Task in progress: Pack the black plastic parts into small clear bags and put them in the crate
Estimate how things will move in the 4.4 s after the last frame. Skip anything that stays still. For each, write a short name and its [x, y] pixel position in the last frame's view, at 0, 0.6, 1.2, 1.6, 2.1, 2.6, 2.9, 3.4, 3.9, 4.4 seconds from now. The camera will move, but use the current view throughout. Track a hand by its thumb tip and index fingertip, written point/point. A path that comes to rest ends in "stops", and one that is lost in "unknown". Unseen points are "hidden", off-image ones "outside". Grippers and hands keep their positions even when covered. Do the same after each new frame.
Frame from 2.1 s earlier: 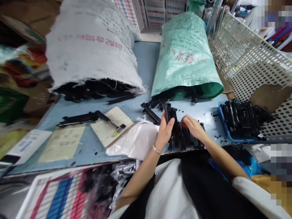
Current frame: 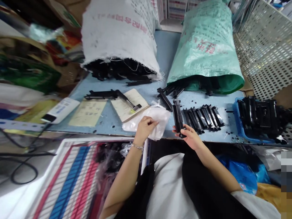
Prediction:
bunch of black plastic parts: [178, 118] [167, 114] [168, 118] [174, 115] [171, 134] [139, 140] hidden hidden hidden hidden
bunch of black plastic parts: [189, 120] [189, 120] [189, 120] [189, 120] [189, 120] [189, 120] [190, 121] [187, 119] [171, 115] [166, 139]
small clear bag: [156, 120] [155, 120] [154, 120] [158, 120] [155, 118] [138, 137] hidden hidden hidden hidden
left hand: [157, 121]/[156, 124] [156, 122]/[158, 123] [161, 123]/[160, 126] [154, 126]/[157, 126] [156, 131]/[162, 120] [139, 160]/[144, 150] [117, 142]/[117, 142] [158, 124]/[157, 126] [152, 125]/[155, 125] [147, 129]/[152, 123]
right hand: [180, 131]/[179, 128] [172, 125]/[168, 124] [172, 128]/[168, 126] [176, 124]/[176, 124] [180, 136]/[173, 147] [166, 152]/[163, 139] [194, 126]/[196, 121] [187, 127]/[188, 125] [169, 126]/[170, 126] [172, 143]/[169, 145]

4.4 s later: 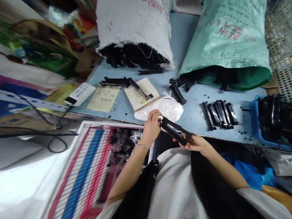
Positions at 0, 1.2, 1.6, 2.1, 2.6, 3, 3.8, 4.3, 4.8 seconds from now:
bunch of black plastic parts: [176, 131] [127, 135] hidden hidden hidden hidden hidden hidden hidden
bunch of black plastic parts: [210, 116] [210, 113] [203, 114] [176, 112] [184, 126] [146, 140] hidden hidden hidden
bunch of black plastic parts: [222, 114] [222, 114] [222, 114] [222, 114] [222, 114] [222, 114] [205, 116] [180, 110] [189, 136]
small clear bag: [162, 112] [128, 136] hidden hidden hidden hidden hidden hidden hidden
small clear bag: hidden hidden [166, 111] [166, 115] [171, 114] [144, 135] hidden hidden hidden
left hand: [157, 120]/[163, 114] [129, 137]/[129, 131] [172, 119]/[171, 121] [164, 117]/[167, 118] [171, 130]/[180, 118] [151, 146]/[154, 137] [172, 116]/[172, 119] [168, 116]/[165, 116] [171, 119]/[175, 113]
right hand: [183, 136]/[178, 137] [210, 120]/[210, 114] [207, 121]/[208, 116] [180, 122]/[180, 121] [185, 133]/[184, 135] [193, 130]/[191, 125] [212, 115]/[210, 113] [180, 118]/[179, 119] [192, 142]/[189, 146]

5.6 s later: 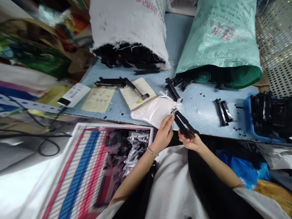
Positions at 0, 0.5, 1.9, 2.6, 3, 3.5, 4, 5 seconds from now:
bunch of black plastic parts: [185, 125] [179, 117] hidden hidden hidden hidden hidden hidden
bunch of black plastic parts: [224, 112] [224, 112] [176, 118] [179, 122] [139, 136] hidden hidden hidden
long black plastic part: [173, 90] [173, 90] [173, 90] [173, 90] [173, 90] [173, 88] [183, 104] [205, 116]
small clear bag: [168, 111] [178, 114] hidden hidden hidden hidden hidden hidden
small clear bag: hidden hidden [162, 112] [169, 112] [142, 132] hidden hidden hidden
left hand: [171, 129]/[176, 116] [173, 138]/[184, 127] [167, 117]/[166, 119] [167, 127]/[176, 114] [145, 143]/[149, 135] [144, 130]/[145, 131] [190, 106]/[189, 102] [201, 114]/[201, 108]
right hand: [183, 129]/[180, 131] [181, 128]/[182, 124] [179, 123]/[176, 122] [178, 125]/[176, 129] [175, 125]/[170, 122] [178, 94]/[179, 95] [194, 108]/[191, 111] [221, 82]/[221, 82]

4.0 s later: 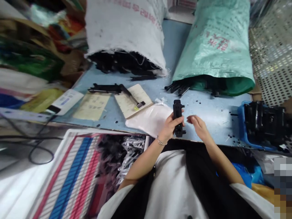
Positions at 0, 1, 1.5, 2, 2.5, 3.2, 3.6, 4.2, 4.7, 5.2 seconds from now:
long black plastic part: [178, 118] [199, 126] [224, 118] stops
bunch of black plastic parts: hidden [220, 87] [202, 108] [191, 110] [196, 125] [202, 128] stops
bunch of black plastic parts: hidden hidden hidden hidden [196, 88] [194, 111] [184, 111] [192, 125] [195, 124] [198, 123]
bunch of black plastic parts: hidden hidden hidden hidden hidden hidden hidden [219, 86] [203, 111] [191, 113]
left hand: [185, 117]/[184, 112] [197, 122]/[197, 115] [209, 111]/[206, 108] [198, 105]/[196, 107] [194, 118]/[193, 114] [199, 111]/[196, 106] [187, 101]/[186, 101] [192, 113]/[190, 106] [205, 116]/[200, 109] [193, 104]/[187, 100]
right hand: [190, 118]/[187, 120] [216, 89]/[217, 89] [214, 111]/[206, 116] [192, 125]/[192, 122] [196, 87]/[196, 87] [202, 104]/[201, 108] [188, 125]/[190, 124] [219, 90]/[215, 95] [210, 108]/[208, 110] [191, 126]/[192, 126]

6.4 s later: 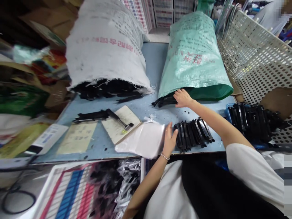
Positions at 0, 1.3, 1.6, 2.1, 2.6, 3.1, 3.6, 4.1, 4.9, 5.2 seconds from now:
bunch of black plastic parts: [181, 136] [178, 136] [178, 136] [178, 136] [178, 136] [178, 136] [179, 140] [183, 127] [163, 152] [153, 148]
bunch of black plastic parts: [170, 100] [165, 137] [173, 137] [153, 134] [165, 140] [153, 140] hidden hidden hidden hidden
small clear bag: hidden hidden [152, 134] [148, 141] [150, 140] [150, 137] hidden hidden hidden hidden
right hand: [175, 105]/[174, 100] [171, 157]/[172, 144] [177, 153]/[176, 147] [160, 146]/[160, 143] [173, 150]/[166, 151] [159, 153]/[158, 146] [179, 130]/[172, 132] [181, 132]/[179, 130] [171, 156]/[168, 158] [159, 153]/[161, 152]

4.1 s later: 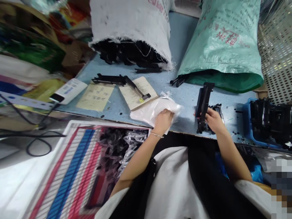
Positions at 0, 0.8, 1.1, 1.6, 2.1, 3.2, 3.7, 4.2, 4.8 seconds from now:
bunch of black plastic parts: [214, 118] [214, 118] [214, 118] [214, 118] [214, 118] [214, 118] [214, 118] [213, 113] [197, 116]
bunch of black plastic parts: [204, 119] [204, 119] [204, 119] [204, 119] [203, 117] [189, 118] [184, 122] [135, 142] hidden
bunch of black plastic parts: [203, 107] [181, 125] [172, 119] [173, 117] hidden hidden hidden hidden hidden
small clear bag: hidden hidden hidden hidden hidden [168, 112] [173, 112] [135, 142] hidden
left hand: [174, 114]/[173, 116] [166, 117]/[172, 106] [171, 133]/[179, 120] [172, 136]/[180, 123] [117, 133]/[117, 129] [169, 116]/[172, 114] [173, 127]/[183, 116] [135, 142]/[137, 135] [171, 121]/[170, 123]
right hand: [200, 112]/[197, 111] [188, 131]/[182, 133] [176, 126]/[176, 126] [172, 130]/[172, 128] [203, 121]/[207, 118] [190, 123]/[189, 122] [184, 124]/[183, 127] [202, 119]/[201, 114] [198, 122]/[199, 117]

